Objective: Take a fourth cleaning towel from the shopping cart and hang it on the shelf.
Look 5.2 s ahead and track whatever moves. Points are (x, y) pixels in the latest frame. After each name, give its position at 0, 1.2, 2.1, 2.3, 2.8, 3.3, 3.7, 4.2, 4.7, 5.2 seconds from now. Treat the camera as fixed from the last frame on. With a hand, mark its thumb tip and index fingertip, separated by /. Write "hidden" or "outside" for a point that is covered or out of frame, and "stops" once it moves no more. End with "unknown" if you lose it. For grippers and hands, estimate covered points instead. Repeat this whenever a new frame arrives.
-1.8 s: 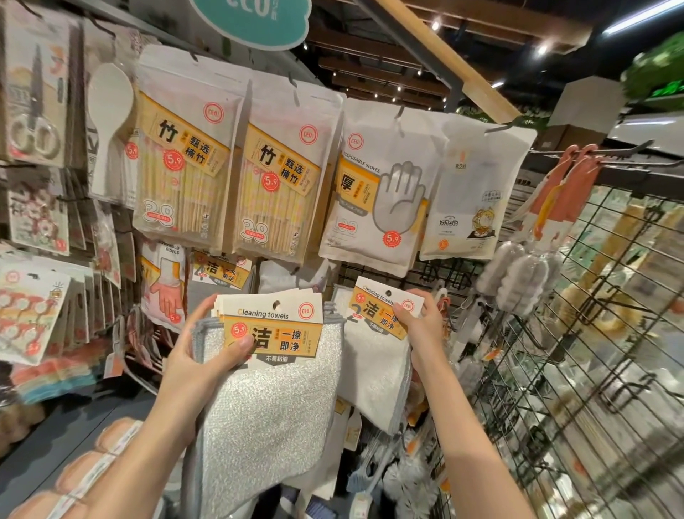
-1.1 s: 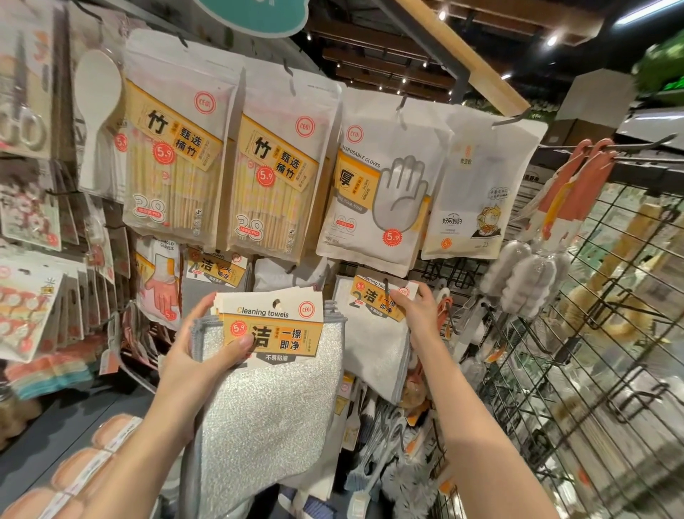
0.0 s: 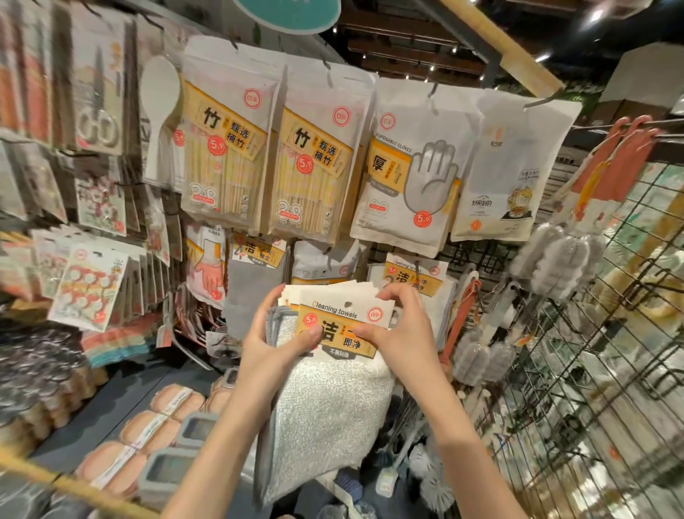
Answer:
silver cleaning towel pack: (329, 387) (384, 367) (404, 319) (404, 311) (407, 298) (433, 269) (433, 269) (433, 269) (433, 269) hidden
silver cleaning towel pack: hidden (294, 394) (321, 342) (323, 334) (328, 335) (345, 350) (337, 352) (334, 352) (336, 351) (381, 332)
left hand: (325, 334)/(288, 281) (301, 324)/(271, 285) (296, 306)/(263, 271) (294, 302)/(257, 267) (292, 303)/(264, 267) (316, 309)/(288, 271) (312, 306)/(283, 267) (284, 293)/(278, 270) (292, 294)/(284, 269) (270, 291)/(260, 269)
right hand: (352, 329)/(377, 300) (420, 310)/(435, 294) (427, 283)/(434, 268) (425, 272)/(437, 262) (431, 279)/(445, 269) (351, 305)/(366, 270) (362, 304)/(388, 283) (375, 296)/(393, 277) (387, 298)/(396, 278) (422, 290)/(425, 276)

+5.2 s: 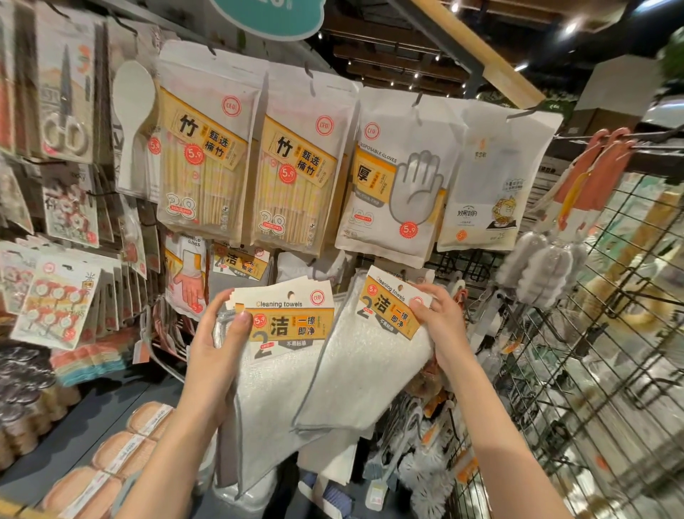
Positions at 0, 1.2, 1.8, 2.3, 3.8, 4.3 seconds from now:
silver cleaning towel pack: (368, 353) (392, 313) (410, 305) stops
silver cleaning towel pack: (276, 380) (320, 349) (334, 371) (319, 399) (385, 357) (392, 337)
left hand: (251, 310)/(241, 286) (263, 306)/(253, 286) (280, 307)/(268, 285) (286, 310)/(270, 293) (256, 306)/(235, 282) (257, 307)/(238, 286)
right hand: (410, 302)/(413, 288) (413, 289)/(428, 282) (367, 299)/(369, 280) (339, 322)/(360, 297) (415, 304)/(432, 285) (419, 300)/(433, 283)

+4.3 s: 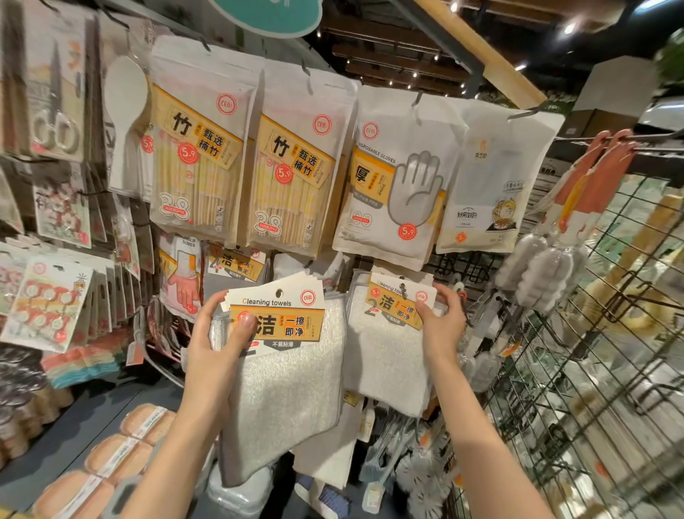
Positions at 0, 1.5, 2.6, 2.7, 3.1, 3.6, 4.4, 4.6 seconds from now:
silver cleaning towel pack: (390, 342) (395, 292) (395, 292) (395, 292) (395, 292) hidden hidden hidden
silver cleaning towel pack: (282, 375) (293, 380) (322, 372) (338, 369) (375, 356) (388, 338) (385, 325) (386, 327)
silver cleaning towel pack: hidden hidden (249, 378) (253, 376) (269, 374) (279, 370) (279, 376) (281, 377)
left hand: (251, 312)/(232, 290) (272, 321)/(249, 288) (245, 314)/(231, 290) (245, 311)/(225, 290) (230, 313)/(212, 293) (236, 312)/(219, 292) (242, 315)/(215, 282) (248, 315)/(221, 283)
right hand: (418, 303)/(431, 285) (322, 325)/(341, 288) (372, 306)/(376, 291) (380, 306)/(388, 288) (411, 303)/(420, 292) (418, 293)/(434, 289) (414, 292)/(431, 288) (418, 300)/(435, 294)

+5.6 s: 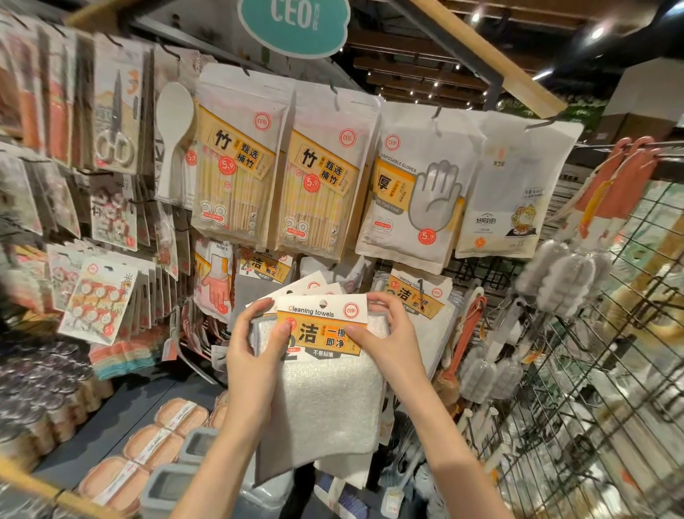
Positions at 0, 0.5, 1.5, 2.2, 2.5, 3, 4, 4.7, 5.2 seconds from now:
silver cleaning towel pack: (321, 380) (337, 374) (406, 344) (408, 331) (408, 329) (413, 319) (426, 289) stops
silver cleaning towel pack: hidden (271, 357) (317, 342) (330, 333) (328, 332) (330, 347) (333, 358) (391, 348) (403, 336)
silver cleaning towel pack: hidden hidden hidden hidden hidden hidden (284, 345) (305, 350) (311, 346)
left hand: (287, 322)/(274, 301) (278, 313)/(267, 296) (279, 315)/(267, 292) (284, 310)/(261, 278) (296, 308)/(262, 276) (302, 315)/(274, 282) (301, 310)/(282, 295) (283, 315)/(273, 293) (286, 312)/(275, 288)
right hand: (347, 327)/(363, 298) (376, 325)/(395, 301) (437, 314)/(453, 295) (435, 299)/(449, 286) (435, 299)/(445, 294) (428, 296)/(438, 288) (357, 320)/(377, 298) (425, 314)/(436, 298) (440, 313)/(451, 301)

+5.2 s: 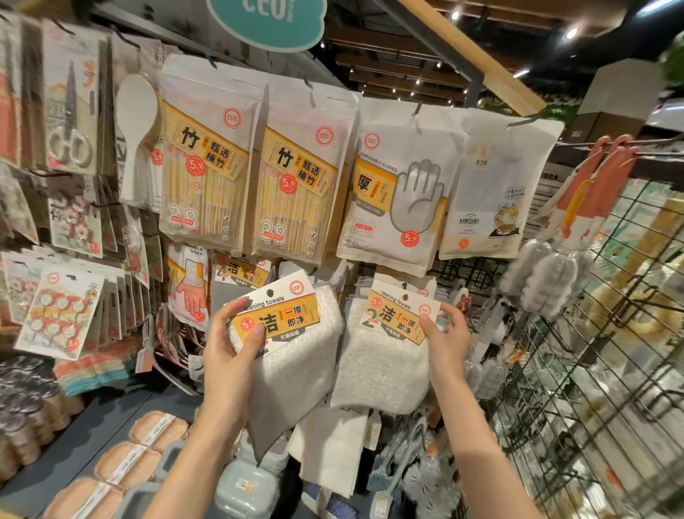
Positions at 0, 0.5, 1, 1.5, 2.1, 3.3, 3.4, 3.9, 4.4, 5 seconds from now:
silver cleaning towel pack: (385, 347) (389, 329) (390, 325) (393, 326) (397, 283) (397, 283) (397, 283) (397, 283) (397, 283) hidden
silver cleaning towel pack: (289, 358) (297, 360) (301, 357) (309, 361) (312, 376) (379, 359) (379, 357) (384, 365) (383, 354) (392, 340)
left hand: (261, 323)/(249, 298) (267, 320)/(256, 294) (272, 318)/(261, 293) (284, 322)/(274, 296) (287, 326)/(273, 296) (266, 320)/(270, 321) (266, 320)/(272, 321) (272, 325)/(278, 327) (275, 332)/(281, 332) (261, 337)/(267, 339)
right hand: (424, 317)/(434, 303) (418, 299)/(431, 297) (420, 293)/(433, 292) (392, 304)/(401, 298) (336, 324)/(350, 300) (414, 325)/(428, 309) (413, 323)/(427, 308) (423, 330)/(436, 314) (422, 324)/(437, 310) (420, 300)/(431, 291)

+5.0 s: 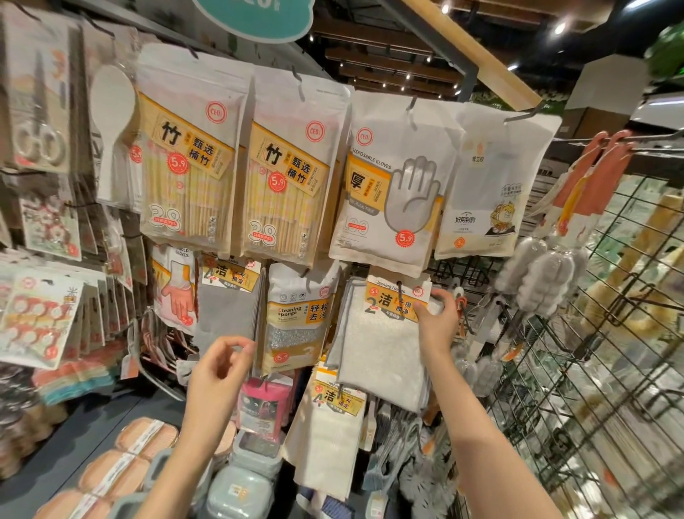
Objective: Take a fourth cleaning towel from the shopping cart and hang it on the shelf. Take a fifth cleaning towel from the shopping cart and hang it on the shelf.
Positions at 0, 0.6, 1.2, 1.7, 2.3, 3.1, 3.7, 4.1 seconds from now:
left hand: (251, 345)/(258, 347) (239, 359)/(245, 363) (219, 412)/(225, 416) outside unknown
right hand: (416, 301)/(426, 292) (417, 297)/(430, 289) (427, 314)/(431, 311) (246, 461)/(248, 471) unknown

